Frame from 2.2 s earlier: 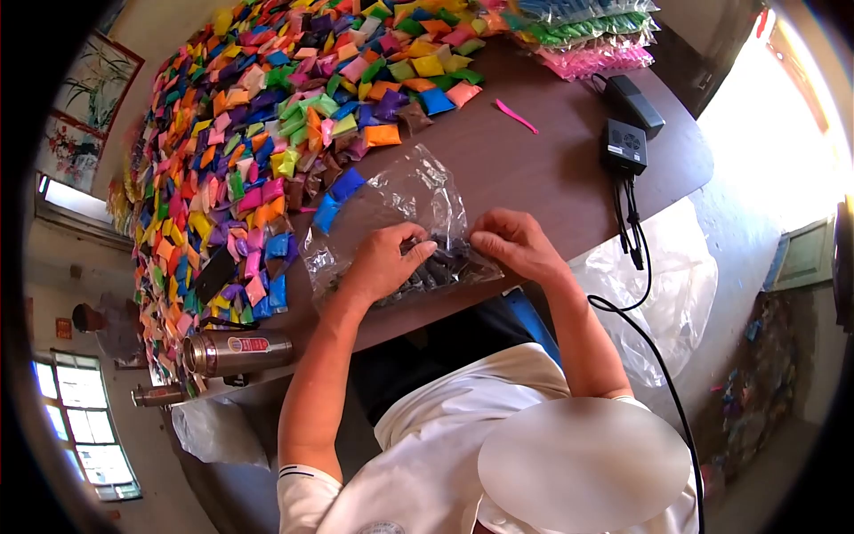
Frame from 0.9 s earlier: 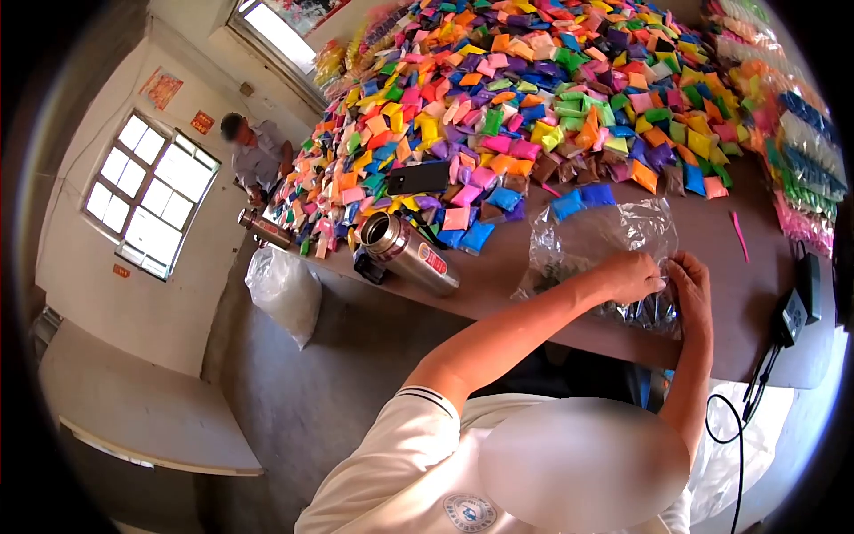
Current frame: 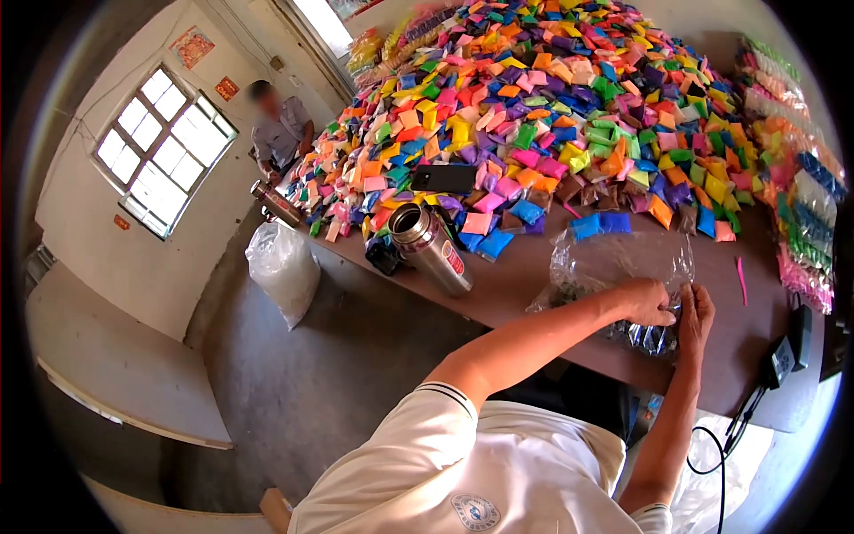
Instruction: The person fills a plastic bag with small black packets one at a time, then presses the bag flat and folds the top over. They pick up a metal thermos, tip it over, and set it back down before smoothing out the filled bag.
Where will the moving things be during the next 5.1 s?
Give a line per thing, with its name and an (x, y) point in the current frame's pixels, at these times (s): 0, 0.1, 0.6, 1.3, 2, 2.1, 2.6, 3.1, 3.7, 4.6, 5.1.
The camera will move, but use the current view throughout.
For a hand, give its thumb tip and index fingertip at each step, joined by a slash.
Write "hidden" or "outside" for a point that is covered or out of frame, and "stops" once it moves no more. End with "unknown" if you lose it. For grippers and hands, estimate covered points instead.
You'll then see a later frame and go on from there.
clear plastic bag of black packets: (617, 296) (617, 297) (615, 298) (617, 295) (618, 297) (618, 296) (616, 293) (611, 294) (609, 299) (603, 300) (598, 306)
left hand: (670, 323)/(655, 315) (671, 323)/(654, 314) (671, 324)/(655, 315) (650, 312)/(631, 300) (637, 305)/(619, 299) (639, 305)/(621, 299) (634, 304)/(623, 295) (617, 299)/(605, 286) (595, 291)/(584, 288) (577, 279)/(569, 269) (574, 286)/(567, 281)
right hand: (687, 285)/(682, 292) (686, 285)/(681, 292) (686, 285)/(680, 291) (688, 284)/(681, 286) (690, 284)/(682, 288) (692, 284)/(685, 286) (649, 296)/(647, 277) (642, 304)/(640, 296) (643, 306)/(639, 294) (613, 295)/(615, 285) (595, 290)/(597, 270)

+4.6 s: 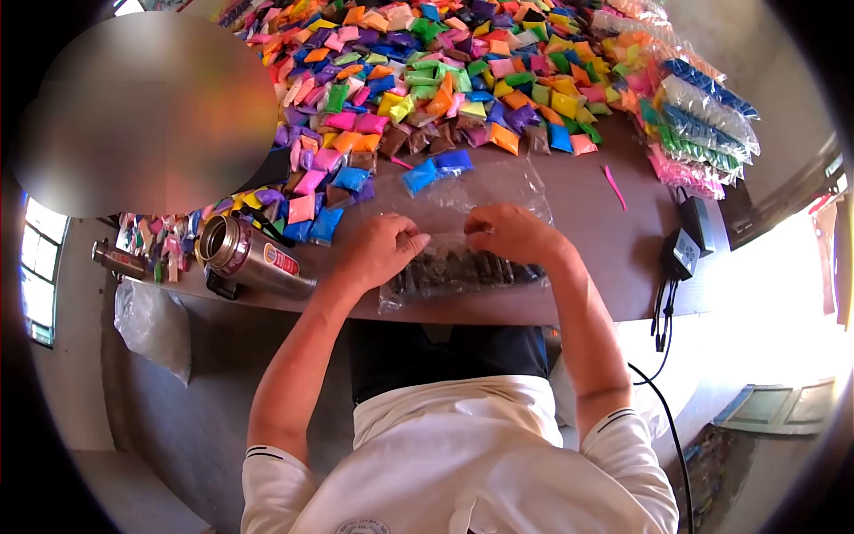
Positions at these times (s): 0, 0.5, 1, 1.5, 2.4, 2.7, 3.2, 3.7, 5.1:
right hand: (472, 242)/(471, 230) (449, 243)/(445, 220) (424, 257)/(416, 233) (475, 199)/(465, 184) (484, 247)/(485, 234) (491, 242)/(490, 226) (493, 227)/(494, 207) (468, 236)/(471, 230) (406, 259)/(390, 253)

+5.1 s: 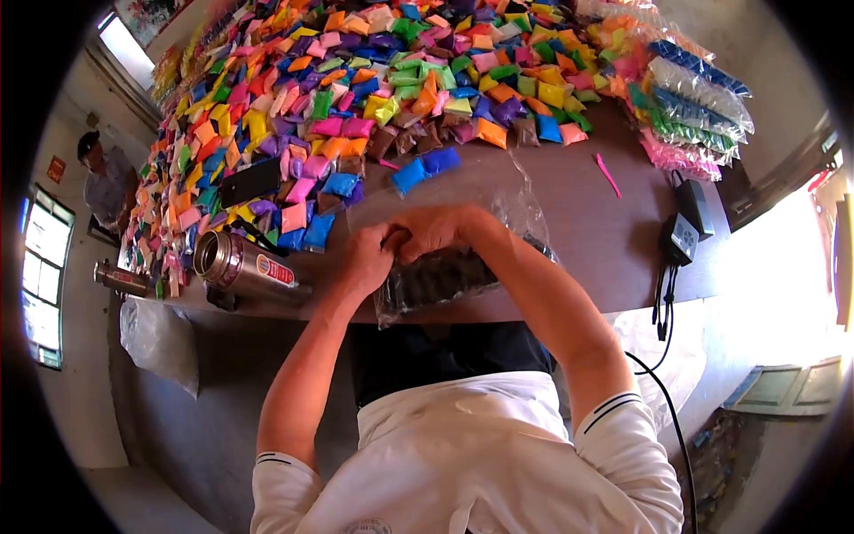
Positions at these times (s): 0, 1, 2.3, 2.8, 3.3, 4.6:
left hand: (404, 232)/(405, 230) (407, 222)/(397, 231) (444, 259)/(431, 261) (432, 244)/(420, 250) (440, 252)/(430, 256) (437, 256)/(428, 264)
right hand: (397, 261)/(381, 256) (504, 251)/(499, 233) (476, 250)/(484, 246) (449, 259)/(462, 259) (481, 233)/(493, 242) (486, 152)/(494, 158)

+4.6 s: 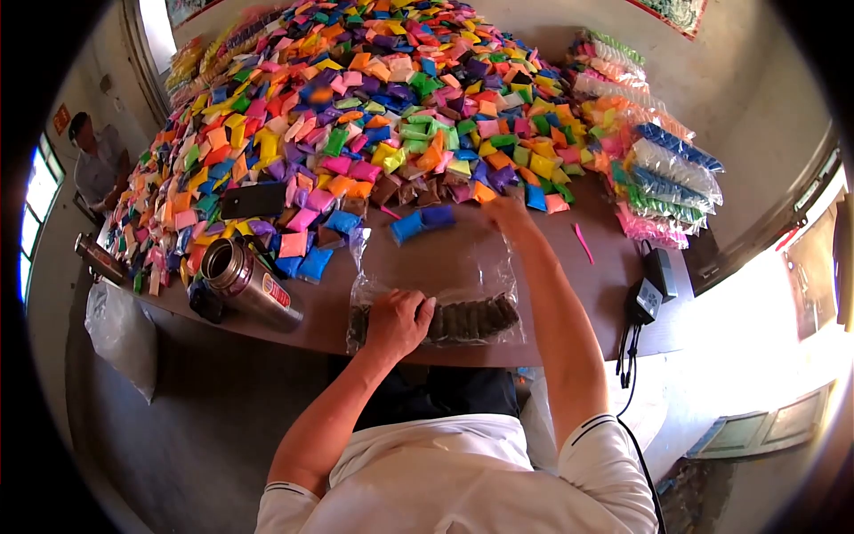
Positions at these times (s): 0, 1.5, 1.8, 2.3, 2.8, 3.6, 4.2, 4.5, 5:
left hand: (430, 301)/(421, 308) (431, 302)/(423, 306) (430, 305)/(424, 304) (428, 310)/(428, 305) (421, 312)/(421, 302) (339, 284)/(359, 303) (341, 298)/(345, 319) (343, 317)/(345, 336) (345, 324)/(345, 340)
right hand: (478, 212)/(484, 220) (435, 285)/(442, 278) (441, 314)/(438, 298) (446, 333)/(437, 310) (444, 324)/(449, 314) (446, 327)/(430, 313) (449, 326)/(438, 308) (458, 331)/(458, 313) (521, 299)/(524, 298)

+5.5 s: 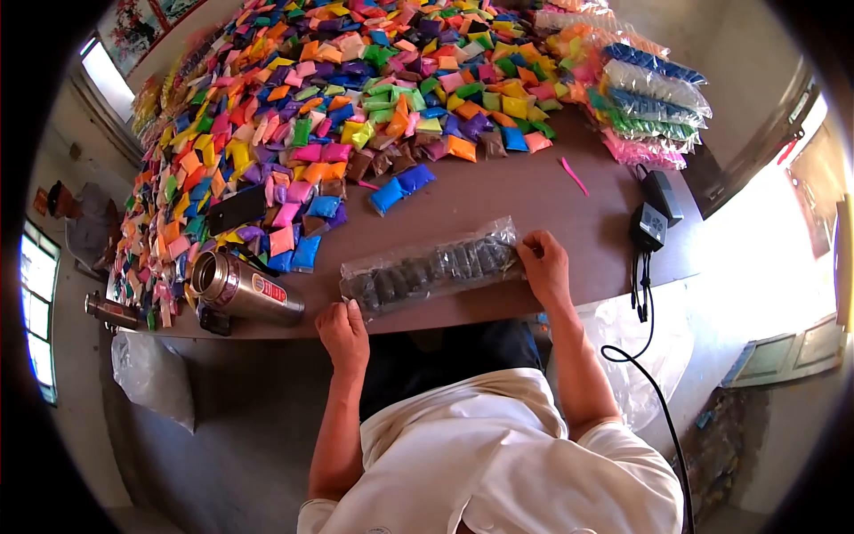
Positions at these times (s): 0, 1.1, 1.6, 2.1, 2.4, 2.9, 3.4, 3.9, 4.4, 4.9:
clear plastic bag of black packets: (430, 270) (438, 266) (443, 249) (474, 224) (472, 215) (470, 208) (475, 207) (470, 214) stops
left hand: (354, 302)/(352, 313) (354, 307)/(353, 317) (350, 309)/(352, 319) (357, 293)/(356, 308) (361, 290)/(360, 307) (363, 289)/(358, 310) (369, 282)/(366, 299) (370, 284)/(367, 300) (374, 289)/(368, 292) (372, 288)/(365, 305)
right hand: (521, 246)/(525, 243) (433, 297)/(417, 279) (443, 255)/(433, 242) (458, 207)/(451, 209) (463, 191)/(465, 190) (458, 234)/(459, 187) (457, 227)/(463, 197) (448, 223)/(451, 176) (267, 329)/(265, 243) (256, 330)/(258, 261)

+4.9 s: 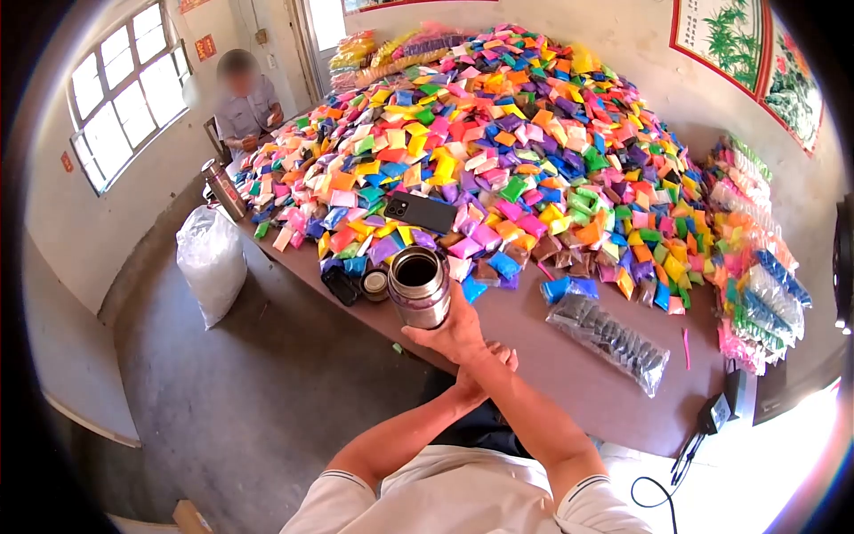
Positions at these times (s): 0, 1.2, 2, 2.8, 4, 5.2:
large steel thermos with red label and black strap: (420, 288) (634, 429) (706, 412) (720, 396) (758, 399) (488, 312)
left hand: (512, 355)/(501, 365) (695, 387)/(714, 332) (773, 413)/(794, 304) (783, 404)/(802, 272) unknown
right hand: (407, 331)/(442, 276) (602, 408)/(656, 354) (665, 402)/(718, 359) (679, 345)/(745, 333) (704, 324)/(793, 308) (451, 376)/(469, 300)

